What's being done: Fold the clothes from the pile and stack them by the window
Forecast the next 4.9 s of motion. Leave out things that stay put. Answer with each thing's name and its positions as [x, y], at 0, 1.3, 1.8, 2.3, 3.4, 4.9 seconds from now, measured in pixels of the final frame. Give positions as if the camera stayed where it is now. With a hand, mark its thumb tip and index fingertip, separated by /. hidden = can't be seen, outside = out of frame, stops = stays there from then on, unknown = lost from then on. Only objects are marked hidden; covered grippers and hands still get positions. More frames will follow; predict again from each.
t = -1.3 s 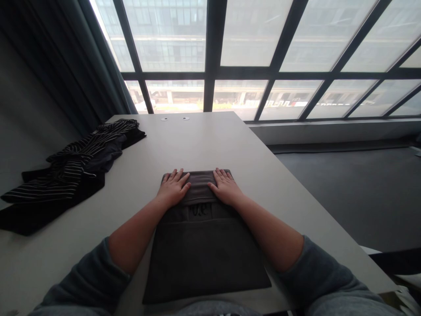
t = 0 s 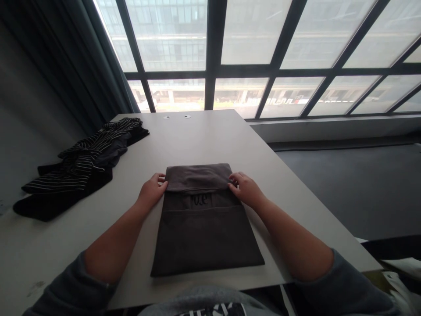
dark gray folded shirt: [205, 216] [202, 218] [204, 217] [201, 189] stops
left hand: [167, 182]/[165, 177] [153, 261]/[170, 256] [145, 254]/[154, 246] [167, 172]/[167, 172] [186, 180]/[184, 170] [186, 184]/[180, 172]
right hand: [229, 184]/[228, 180] [257, 252]/[237, 246] [269, 234]/[259, 225] [229, 167]/[227, 165] [211, 179]/[214, 169] [202, 190]/[200, 190]

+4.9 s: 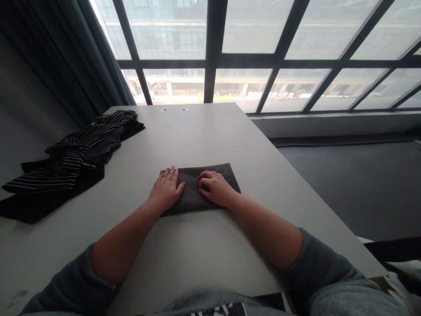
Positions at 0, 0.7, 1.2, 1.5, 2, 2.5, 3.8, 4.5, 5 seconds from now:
dark gray folded shirt: [197, 189] [197, 189] [198, 188] [197, 189] [196, 189] [196, 190] [189, 202] [197, 159] [218, 138]
left hand: [182, 183]/[177, 170] [183, 183]/[177, 170] [196, 196]/[201, 184] [193, 182]/[196, 177] [194, 182]/[196, 172] [172, 174]/[173, 171] [152, 188]/[152, 191] [147, 191]/[149, 191] [148, 190]/[150, 190]
right hand: [200, 190]/[198, 189] [203, 190]/[198, 178] [205, 187]/[207, 168] [204, 188]/[206, 171] [205, 185]/[207, 170] [216, 174]/[217, 164] [220, 182]/[214, 179] [212, 142]/[211, 139] unknown

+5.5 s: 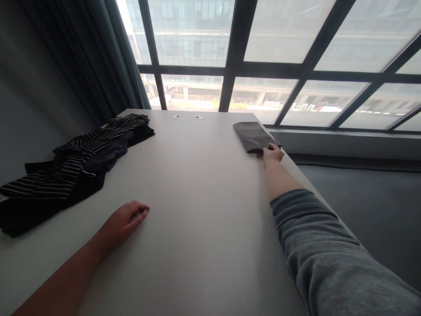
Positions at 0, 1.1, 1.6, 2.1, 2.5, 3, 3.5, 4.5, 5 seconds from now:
black shirt with white stripes: [75, 154] [75, 154] [75, 154] [75, 154] [81, 154] [105, 165] [153, 203] stops
left hand: [147, 212]/[149, 210] [179, 210]/[182, 195] [172, 208]/[173, 193] [107, 188]/[102, 179] [74, 168]/[70, 165] [161, 198]/[161, 192] [170, 229]/[171, 212] [155, 209]/[158, 204] [153, 212]/[157, 206]
right hand: [264, 150]/[268, 145] [237, 196]/[238, 185] [235, 210]/[234, 196] [235, 211]/[234, 197] [235, 213]/[233, 197] [234, 213]/[231, 200] [212, 254]/[204, 235] [211, 265]/[202, 263] [231, 227]/[227, 222]

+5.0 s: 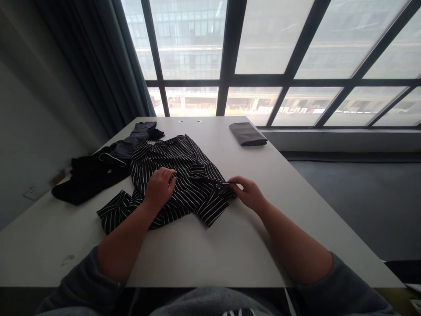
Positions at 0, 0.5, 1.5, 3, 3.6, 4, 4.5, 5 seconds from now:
left hand: [177, 180]/[178, 178] [193, 198]/[193, 199] [198, 190]/[200, 193] [185, 184]/[185, 182] [181, 178]/[181, 178] [178, 178]/[178, 177] [209, 216]/[206, 206] [197, 204]/[201, 207]
right hand: [230, 184]/[227, 184] [226, 200]/[219, 186] [216, 197]/[214, 199] [221, 210]/[217, 205] [223, 207]/[218, 189] [216, 209]/[213, 197] [215, 204]/[217, 194] [215, 206]/[211, 191]

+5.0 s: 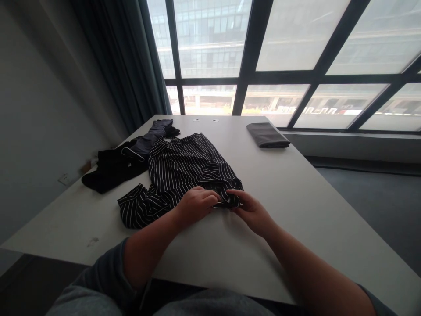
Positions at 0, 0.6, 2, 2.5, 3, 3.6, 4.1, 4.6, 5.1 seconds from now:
black shirt with white stripes: [183, 176] [184, 176] [189, 178] [190, 180] [190, 180] [191, 178] [189, 177] [189, 179] [191, 181]
left hand: [212, 204]/[216, 208] [214, 202]/[218, 204] [213, 202]/[216, 201] [210, 216]/[214, 212] [210, 214]/[213, 209] [202, 193]/[202, 194] [206, 194]/[202, 194] [213, 212]/[213, 211] [208, 214]/[213, 214]
right hand: [231, 208]/[227, 193] [236, 203]/[230, 200] [240, 198]/[245, 204] [234, 207]/[243, 215] [240, 200]/[240, 204] [238, 203]/[240, 209] [241, 198]/[241, 203] [239, 207]/[245, 215] [248, 194]/[249, 204]

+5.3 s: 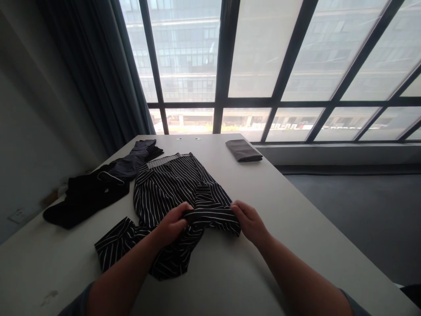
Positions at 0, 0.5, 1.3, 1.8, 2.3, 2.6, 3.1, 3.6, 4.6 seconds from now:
black shirt with white stripes: [174, 203] [173, 204] [173, 205] [181, 206] [199, 226] [203, 230] [206, 218] [189, 217] [198, 231]
left hand: [190, 224]/[192, 221] [196, 226]/[196, 223] [196, 225]/[183, 225] [188, 237]/[192, 216] [174, 249]/[179, 245] [174, 254]/[177, 258] [150, 211]/[152, 205] [144, 270]/[148, 272] [212, 183]/[212, 181]
right hand: [230, 205]/[233, 216] [228, 205]/[232, 216] [220, 237]/[225, 236] [254, 216]/[257, 219] [283, 219]/[274, 212] [261, 244]/[258, 239] [275, 220]/[270, 209] [254, 184]/[251, 177] [245, 237]/[239, 218]

